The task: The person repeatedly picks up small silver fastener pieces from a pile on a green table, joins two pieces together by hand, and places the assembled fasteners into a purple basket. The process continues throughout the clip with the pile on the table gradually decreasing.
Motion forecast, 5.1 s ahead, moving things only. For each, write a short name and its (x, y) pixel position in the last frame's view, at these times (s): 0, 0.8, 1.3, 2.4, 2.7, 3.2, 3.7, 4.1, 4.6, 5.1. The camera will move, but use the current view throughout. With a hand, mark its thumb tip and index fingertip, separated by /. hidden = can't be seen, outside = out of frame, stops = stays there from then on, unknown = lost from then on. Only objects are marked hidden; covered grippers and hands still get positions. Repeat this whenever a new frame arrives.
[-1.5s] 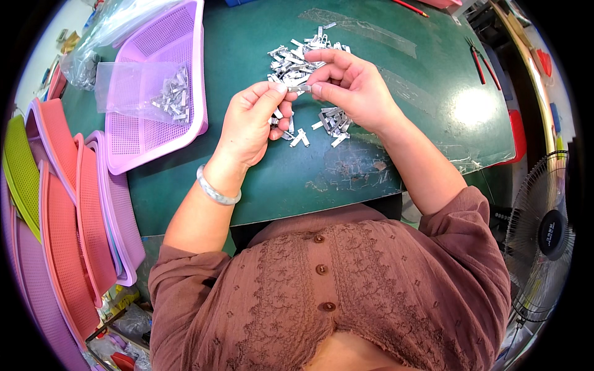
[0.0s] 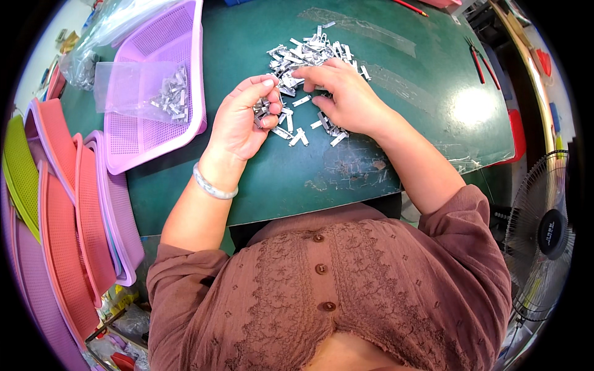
small silver metal clip: hidden (300, 92) (302, 92) (300, 86) (298, 86) (297, 78) (90, 75) (91, 81) (99, 96) (116, 104)
left hand: (267, 82)/(274, 81) (287, 91)/(289, 91) (290, 91)/(291, 89) (286, 91)/(289, 82) (289, 92)/(291, 80) (281, 83)/(287, 76) (83, 76)/(86, 69) (87, 87)/(90, 81) (94, 103)/(96, 97) (111, 106)/(116, 100)
right hand: (320, 97)/(298, 76) (315, 89)/(303, 63) (315, 90)/(304, 63) (316, 89)/(308, 49) (317, 90)/(309, 48) (322, 82)/(315, 46) (319, 81)/(310, 59) (319, 81)/(311, 60) (319, 82)/(309, 61) (318, 85)/(308, 67)

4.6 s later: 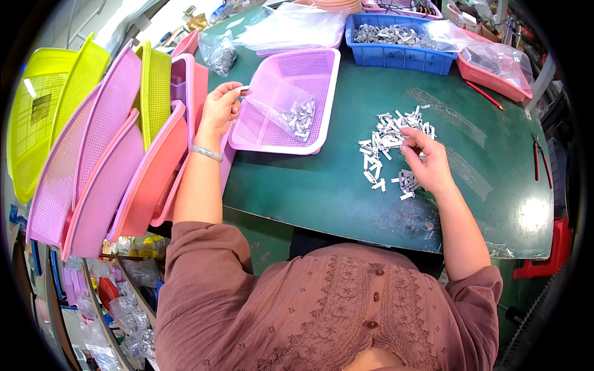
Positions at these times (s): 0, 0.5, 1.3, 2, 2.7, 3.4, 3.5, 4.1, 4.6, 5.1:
small silver metal clip: (243, 88) (255, 101) hidden hidden hidden hidden hidden hidden hidden hidden
pile of silver metal clips: (393, 138) (393, 138) (393, 138) (408, 148) (415, 152) (406, 165) stops
left hand: (238, 90)/(240, 87) (251, 100)/(255, 99) (270, 69)/(273, 69) (395, 143)/(397, 128) (394, 150)/(396, 139) (393, 138)/(395, 131) (390, 135)/(394, 131) (393, 141)/(396, 137) (388, 135)/(394, 138) (391, 139)/(397, 139)
right hand: (406, 150)/(403, 132) (404, 151)/(401, 136) (418, 137)/(415, 123) (413, 146)/(408, 129) (425, 110)/(416, 92) (406, 128)/(405, 115) (413, 132)/(410, 119) (411, 140)/(410, 124) stops

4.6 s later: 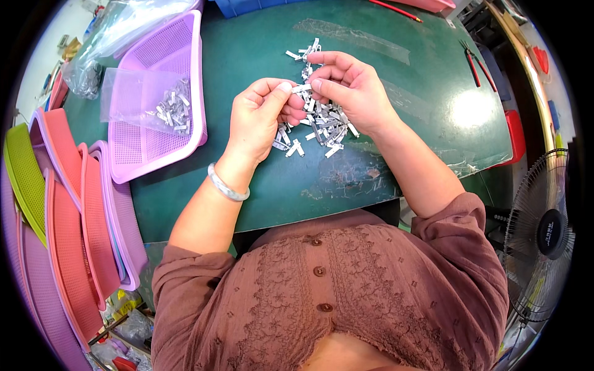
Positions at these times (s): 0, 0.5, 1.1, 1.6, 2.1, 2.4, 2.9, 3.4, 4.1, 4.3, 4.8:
left hand: (284, 85)/(294, 86) (290, 88)/(298, 86) (293, 91)/(299, 86) (298, 96)/(303, 86) (293, 92)/(298, 87) (294, 92)/(299, 88) (299, 98)/(301, 88) (308, 100)/(305, 93) (299, 96)/(305, 99) (301, 97)/(304, 103) (305, 95)/(302, 105)

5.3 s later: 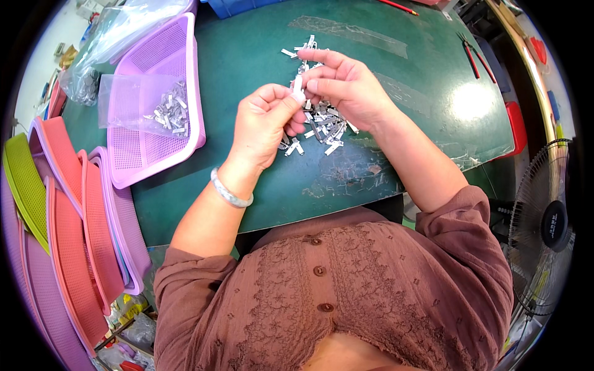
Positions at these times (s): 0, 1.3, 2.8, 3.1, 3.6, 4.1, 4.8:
small silver metal clip: (298, 85) (248, 83) stops
small silver metal clip: hidden (304, 83) (296, 84) (290, 76) (264, 90) (240, 105) hidden
left hand: (297, 93)/(296, 99) (296, 94)/(300, 92) (291, 93)/(291, 87) (283, 87)/(285, 81) (270, 86)/(276, 82) (304, 107)/(303, 106) (294, 101)/(293, 98)
right hand: (313, 80)/(302, 57) (315, 76)/(309, 42) (314, 80)/(306, 44) (317, 77)/(309, 46) (319, 98)/(296, 72) (314, 86)/(300, 57) (312, 82)/(301, 53)

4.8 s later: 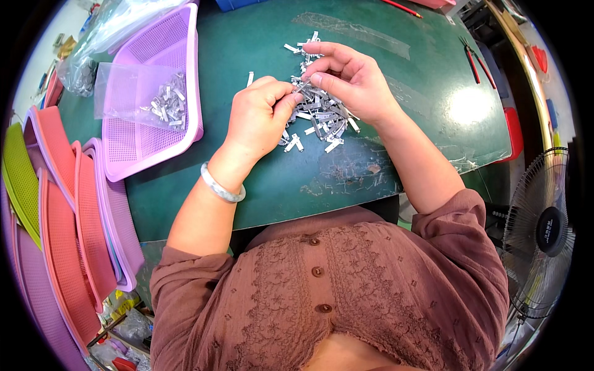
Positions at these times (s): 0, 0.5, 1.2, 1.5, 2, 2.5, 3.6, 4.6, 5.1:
small silver metal clip: (303, 84) (300, 81) (302, 81) (300, 79) (265, 91) hidden hidden hidden hidden
small silver metal clip: hidden hidden hidden hidden hidden (301, 86) (300, 81) (282, 88) hidden
left hand: (296, 97)/(295, 94) (296, 91)/(295, 90) (294, 89)/(297, 83) (294, 89)/(295, 80) (260, 76)/(271, 71) (287, 84)/(293, 80) (289, 85)/(292, 76) (283, 86)/(284, 81) (288, 92)/(288, 90)
right hand: (315, 78)/(305, 49) (316, 77)/(307, 46) (317, 77)/(310, 43) (319, 77)/(311, 40) (324, 84)/(306, 63) (316, 87)/(301, 54) (315, 80)/(307, 45) (313, 94)/(296, 67) (319, 85)/(299, 61)

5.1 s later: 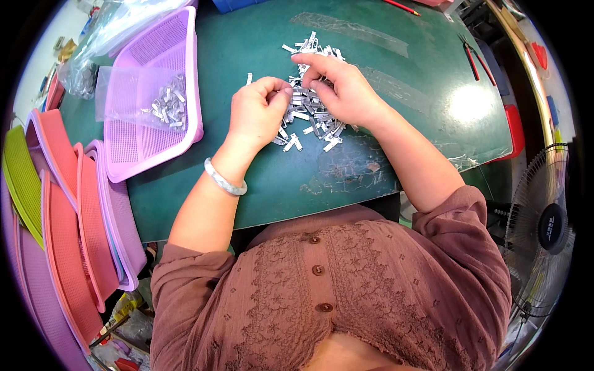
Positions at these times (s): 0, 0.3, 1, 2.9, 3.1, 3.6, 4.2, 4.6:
small silver metal clip: hidden hidden hidden hidden (307, 90) (297, 82) stops
left hand: (287, 92)/(287, 90) (284, 81)/(286, 85) (282, 78)/(289, 90) (289, 87)/(293, 85) (303, 94)/(307, 97) (293, 89)/(296, 100) (281, 83)/(288, 98) (280, 82)/(286, 97)
right hand: (317, 84)/(297, 60) (315, 81)/(301, 54) (314, 78)/(303, 50) (318, 87)/(306, 59) (312, 82)/(304, 56) (311, 78)/(302, 46) (311, 79)/(302, 50) (312, 78)/(301, 52)

